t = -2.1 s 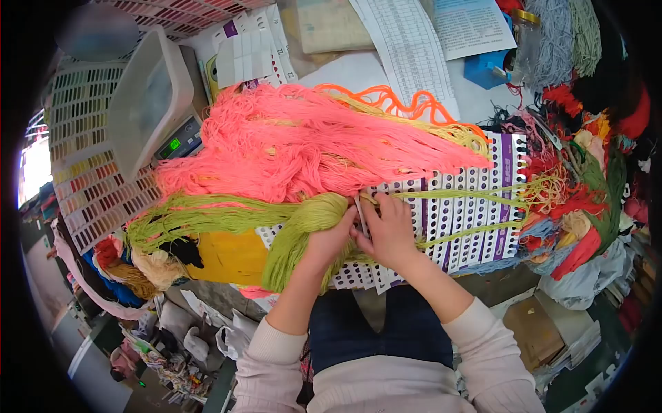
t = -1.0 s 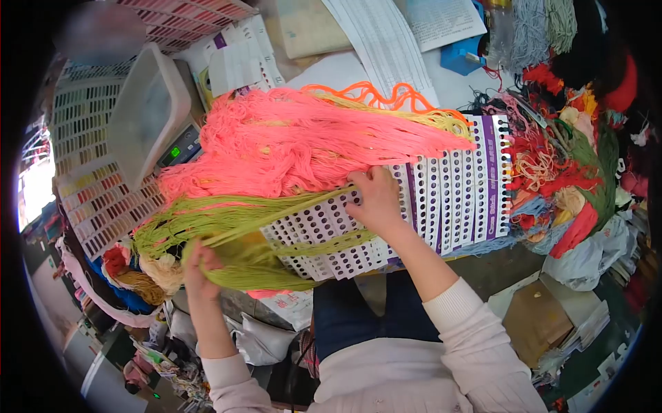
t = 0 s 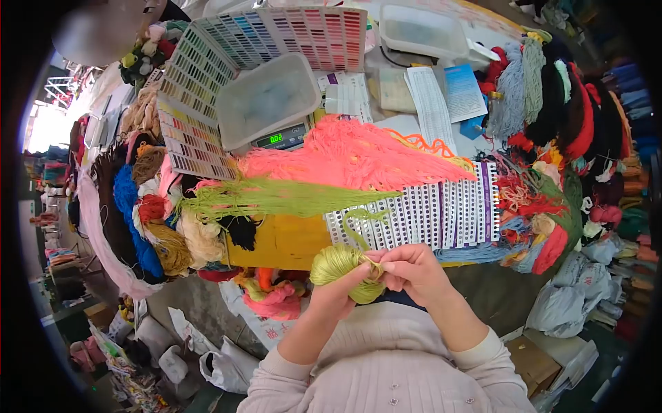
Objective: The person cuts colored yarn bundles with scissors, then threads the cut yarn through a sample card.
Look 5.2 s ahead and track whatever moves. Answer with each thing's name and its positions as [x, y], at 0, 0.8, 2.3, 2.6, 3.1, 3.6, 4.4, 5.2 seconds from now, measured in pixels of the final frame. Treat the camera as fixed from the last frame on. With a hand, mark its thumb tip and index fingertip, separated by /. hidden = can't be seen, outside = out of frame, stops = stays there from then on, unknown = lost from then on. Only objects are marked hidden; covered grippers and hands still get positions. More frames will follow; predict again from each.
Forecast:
lime green yarn bundle: [341, 268] [326, 290] [327, 279] [311, 259] [300, 258] [379, 201] [381, 200] [314, 221]
lime green yarn strands: hidden hidden [364, 271] [414, 261] [553, 193] [477, 174] [475, 181] [358, 201]
left hand: [366, 264]/[379, 252] [322, 278]/[365, 267] [344, 269]/[361, 259] [275, 242]/[273, 243] [267, 228]/[276, 224] [413, 200]/[410, 201] [410, 196]/[410, 199] [281, 186]/[286, 190]
right hand: [389, 262]/[382, 268] [357, 290]/[352, 292] [365, 283]/[360, 280] [435, 258]/[436, 259] [540, 196]/[536, 192] [425, 193]/[428, 186] [420, 201]/[422, 188] [415, 199]/[417, 184]

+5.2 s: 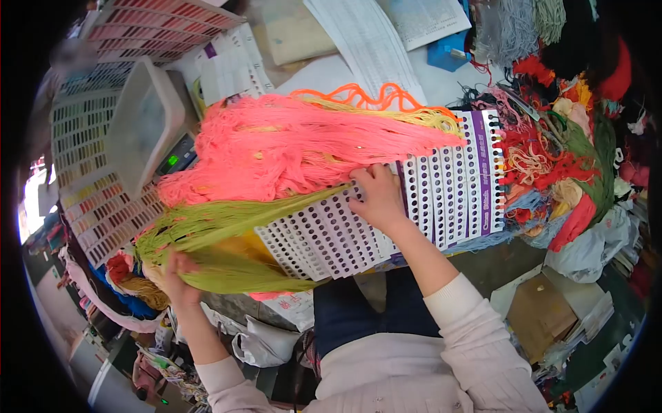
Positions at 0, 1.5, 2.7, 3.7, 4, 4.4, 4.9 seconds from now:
lime green yarn bundle: [222, 271] outside outside [202, 412] [199, 412] [198, 412] [204, 408]
lime green yarn strands: [284, 209] [149, 368] hidden hidden hidden hidden hidden
left hand: [171, 248]/[176, 251] outside/[239, 404] outside outside outside outside outside/[218, 408]
right hand: [355, 201]/[355, 177] outside outside outside outside outside outside

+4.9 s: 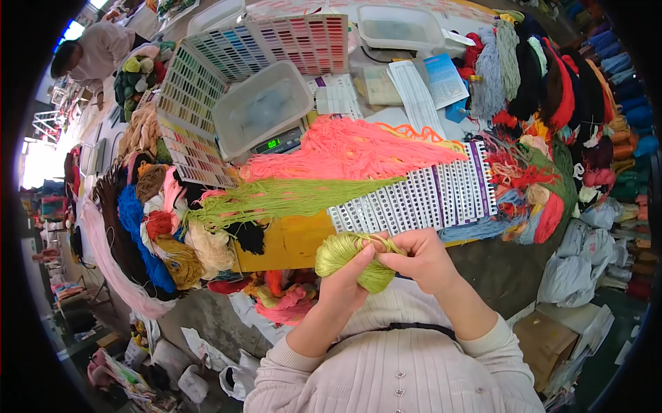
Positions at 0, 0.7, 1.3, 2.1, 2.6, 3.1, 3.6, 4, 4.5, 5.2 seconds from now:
lime green yarn bundle: [350, 256] [317, 250] [360, 202] [384, 185] [391, 180] [317, 223] [362, 226] [359, 252] [352, 266] [344, 273]
lime green yarn strands: [391, 244] [456, 202] [485, 142] [471, 148] [468, 154] [363, 179] [354, 170] hidden hidden hidden
lime green yarn strands: hidden hidden hidden hidden hidden hidden hidden [387, 239] [386, 243] [387, 256]
left hand: [365, 248]/[378, 236] [250, 250]/[250, 250] [380, 186]/[382, 187] [413, 180]/[414, 182] [416, 175]/[416, 177] [269, 191]/[272, 190] [366, 217]/[387, 209] [353, 236]/[391, 225] [334, 250]/[384, 236] [359, 265]/[380, 253]
right hand: [385, 257]/[384, 261] [515, 176]/[515, 180] [436, 171]/[437, 169] [424, 182]/[423, 170] [423, 180]/[421, 170] [417, 182]/[418, 168] [394, 222]/[389, 225] [402, 239]/[395, 244] [402, 248]/[393, 251] [392, 266]/[386, 266]

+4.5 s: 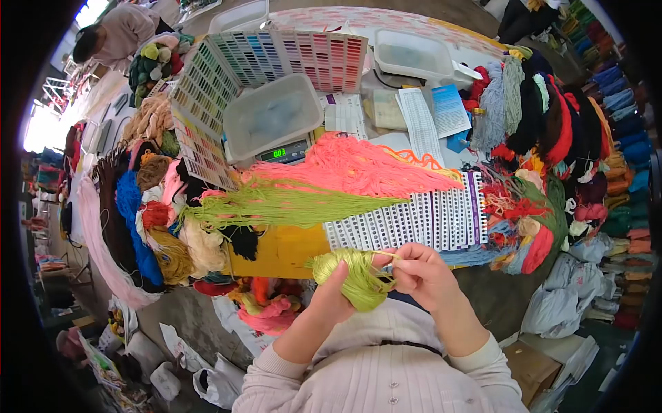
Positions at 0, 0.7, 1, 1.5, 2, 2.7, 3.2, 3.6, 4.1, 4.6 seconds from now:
lime green yarn bundle: [352, 275] [344, 281] [347, 281] [347, 277] [352, 269] [371, 248] [310, 270] [335, 247] [390, 208] [398, 196]
lime green yarn strands: [386, 256] [386, 268] [389, 268] [391, 260] [393, 259] [406, 235] [458, 217] [507, 171] [477, 177] [474, 179]
left hand: [337, 257]/[384, 250] [359, 274]/[379, 265] [361, 269]/[379, 264] [361, 265]/[377, 264] [372, 264]/[382, 252] [387, 239]/[396, 233] [245, 267]/[250, 261] [340, 226]/[346, 225] [421, 205]/[420, 207] [417, 191]/[420, 194]
right hand: [401, 261]/[392, 264] [390, 277]/[384, 277] [391, 278]/[385, 276] [393, 272]/[390, 269] [388, 270]/[385, 273] [405, 246]/[403, 247] [509, 198]/[511, 199] [474, 190]/[472, 191] [429, 200]/[431, 191] [429, 202]/[429, 193]

